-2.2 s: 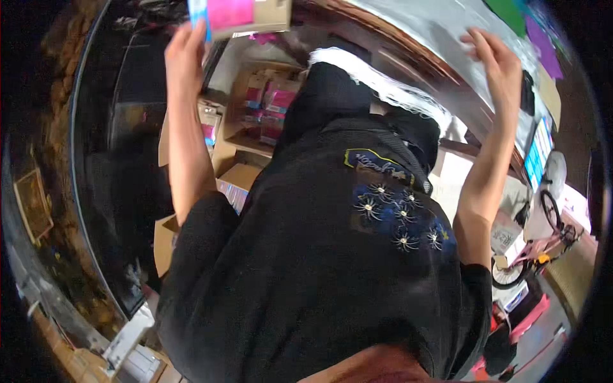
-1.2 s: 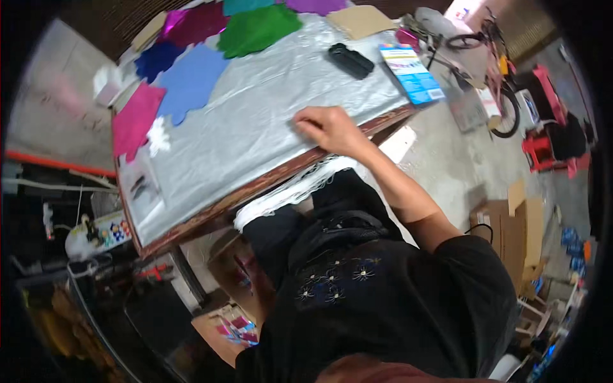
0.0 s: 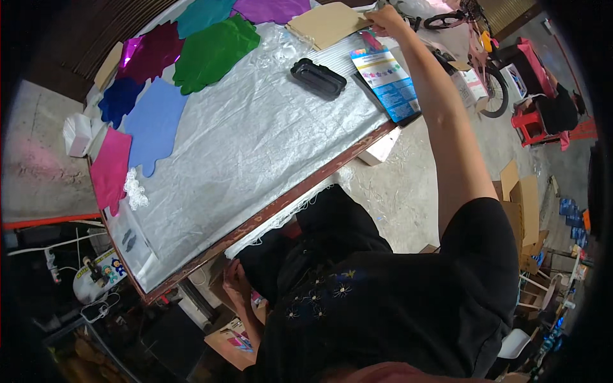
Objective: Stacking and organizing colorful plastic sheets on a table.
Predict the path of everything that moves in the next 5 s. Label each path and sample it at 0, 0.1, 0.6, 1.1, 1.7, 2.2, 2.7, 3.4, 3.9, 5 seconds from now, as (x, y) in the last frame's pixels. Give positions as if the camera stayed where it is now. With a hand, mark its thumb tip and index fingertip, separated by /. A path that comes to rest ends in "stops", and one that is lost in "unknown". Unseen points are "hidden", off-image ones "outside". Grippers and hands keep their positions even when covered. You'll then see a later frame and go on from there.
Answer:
tan cardboard backing card: (329, 23) (337, 21) (329, 18) (247, 74) (230, 151) (193, 230) (190, 256) (195, 248) (198, 249) (218, 156)
left hand: (238, 265)/(236, 260) (238, 263)/(237, 257) (238, 264)/(237, 260) (207, 201)/(193, 177) (212, 167)/(205, 156) (177, 248)/(174, 230) (180, 268)/(171, 254) (185, 266)/(186, 258) (183, 273)/(185, 264) (201, 172)/(195, 162)
right hand: (366, 16)/(373, 18) (373, 12)/(387, 6) outside/(357, 6) (327, 28)/(319, 31) (264, 126)/(259, 117) (217, 192)/(209, 179) (208, 238)/(197, 225) (210, 217)/(202, 204) (214, 210)/(206, 203) (247, 129)/(239, 116)

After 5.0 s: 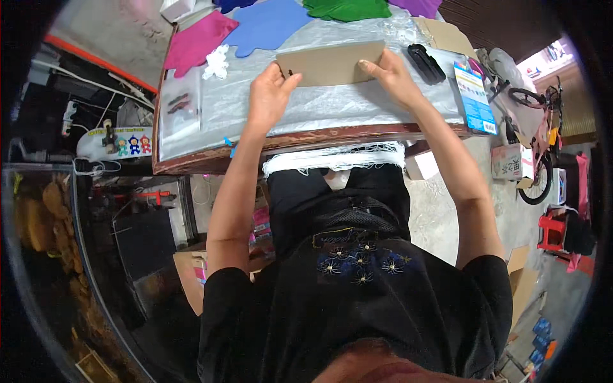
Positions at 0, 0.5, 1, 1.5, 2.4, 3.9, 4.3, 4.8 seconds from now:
tan cardboard backing card: (330, 64) (332, 65) (340, 86) (342, 92) (340, 111) (336, 90) (325, 65) (305, 71)
left hand: (298, 74)/(296, 65) (318, 98)/(317, 92) (315, 57)/(316, 50) (315, 60)/(313, 53) (310, 88)/(316, 75) (302, 60)/(297, 52) (307, 62)/(311, 60) (285, 68)/(291, 65)
right hand: (360, 62)/(355, 52) (365, 45)/(361, 46) (347, 58)/(346, 54) (348, 56)/(344, 51) (346, 88)/(347, 81) (345, 58)/(341, 51) (373, 31)/(372, 21) (461, 42)/(457, 49)

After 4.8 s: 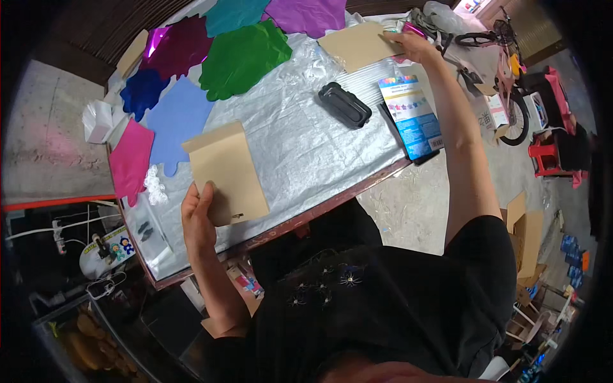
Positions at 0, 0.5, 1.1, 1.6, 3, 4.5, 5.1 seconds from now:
tan cardboard backing card: (226, 174) (239, 142) (255, 142) (257, 144) (261, 149) (263, 152) (216, 158)
tan cardboard backing card: (362, 45) (357, 43) (348, 49) (350, 47) (353, 44) (352, 44) (335, 11)
left hand: (207, 185)/(213, 172) (217, 152)/(222, 140) (236, 149)/(241, 139) (238, 151)/(244, 143) (244, 157)/(248, 151) (246, 158)/(252, 155) (197, 176)/(201, 163)
right hand: (384, 31)/(383, 39) (379, 28)/(375, 29) (381, 63)/(346, 26) (379, 59)/(345, 22) (378, 59)/(355, 19) (377, 54)/(345, 13) outside

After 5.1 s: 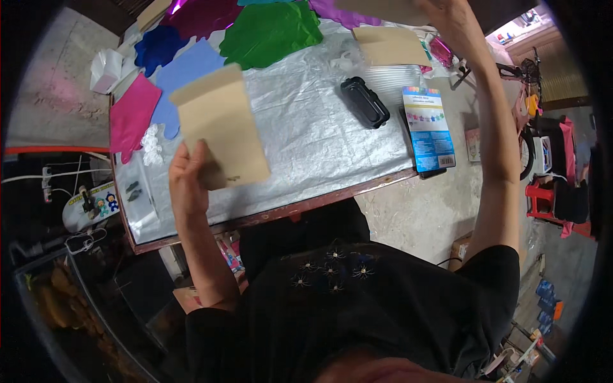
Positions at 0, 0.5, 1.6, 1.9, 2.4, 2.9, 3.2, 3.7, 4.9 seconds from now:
tan cardboard backing card: (221, 129) (227, 125) (276, 171) (279, 186) (279, 207) (282, 206) (256, 159) (295, 175) (395, 53)
tan cardboard backing card: (383, 9) (298, 126) hidden hidden (270, 150) stops
left hand: (198, 144)/(204, 131) (192, 139)/(196, 126) (261, 161)/(266, 142) (261, 137)/(269, 119) (263, 149)/(274, 136) (257, 157)/(259, 129) (227, 160)/(200, 127) (273, 159)/(276, 143) (246, 138)/(252, 126)
right hand: (399, 2)/outside (283, 76)/(272, 65) (297, 120)/(296, 121) (289, 134)/(292, 132) (292, 141)/(296, 147) (297, 145)/(302, 145) (313, 105)/(308, 102) (340, 151)/(334, 143) (433, 43)/(428, 39)

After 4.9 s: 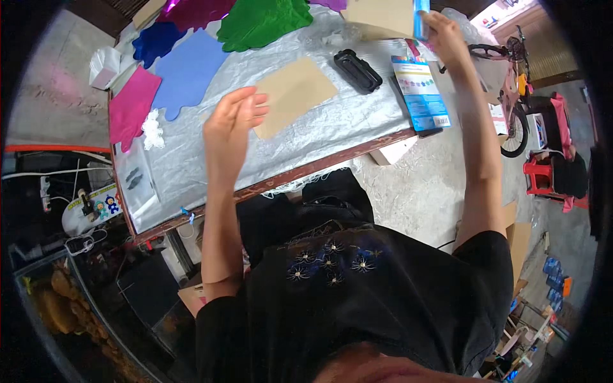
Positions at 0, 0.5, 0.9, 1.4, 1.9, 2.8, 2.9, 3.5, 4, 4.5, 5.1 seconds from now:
tan cardboard backing card: (290, 95) (290, 90) (290, 93) (288, 96) (283, 93) (261, 116) (256, 123) (245, 139) (224, 171) (206, 213) (207, 214)
left hand: (253, 99)/(257, 91) (265, 109)/(242, 89) (274, 115)/(245, 87) (273, 113)/(240, 82) (263, 96)/(246, 77) (225, 131)/(230, 110) (219, 136)/(225, 114) (219, 143)/(214, 124) (201, 170)/(198, 153) (194, 201)/(190, 189) (193, 212)/(193, 200)
right hand: (421, 18)/(416, 15) (416, 18)/(417, 22) (420, 14)/(421, 20) (351, 55)/(347, 36) (322, 72)/(328, 49) (312, 90)/(305, 82) (309, 92)/(301, 87) (293, 113)/(289, 104) (276, 125)/(270, 115) (253, 160)/(249, 146) (253, 159)/(249, 144)

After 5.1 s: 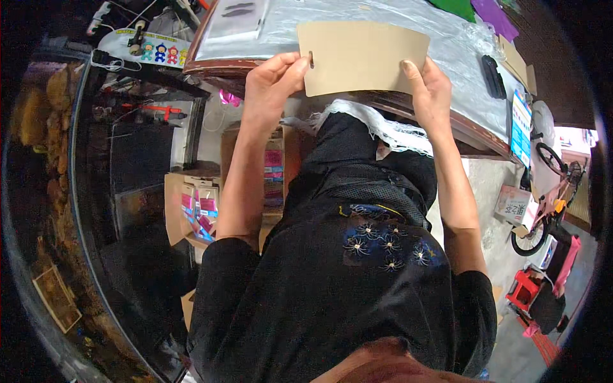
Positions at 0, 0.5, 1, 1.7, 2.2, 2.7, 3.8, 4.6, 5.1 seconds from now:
tan cardboard backing card: (362, 57) (403, 68) (430, 59) (430, 58) (434, 54) (426, 53) (417, 64) (421, 71) (422, 75)
small blue card scraps: (293, 62) (293, 62) (293, 62) (302, 108) hidden hidden hidden hidden hidden
left hand: (304, 64)/(310, 57) (281, 105)/(286, 99) (284, 74)/(279, 54) (291, 109)/(304, 98) (288, 121)/(292, 113) (383, 40)/(382, 26) (402, 27)/(408, 19) (400, 34)/(406, 32) (396, 41)/(399, 39)
right hand: (405, 63)/(401, 54) (437, 80)/(431, 66) (466, 88)/(463, 71) (467, 89)/(465, 72) (471, 78)/(467, 68) (456, 77)/(449, 71) (437, 40)/(434, 36) (442, 61)/(437, 45) (439, 68)/(434, 50)

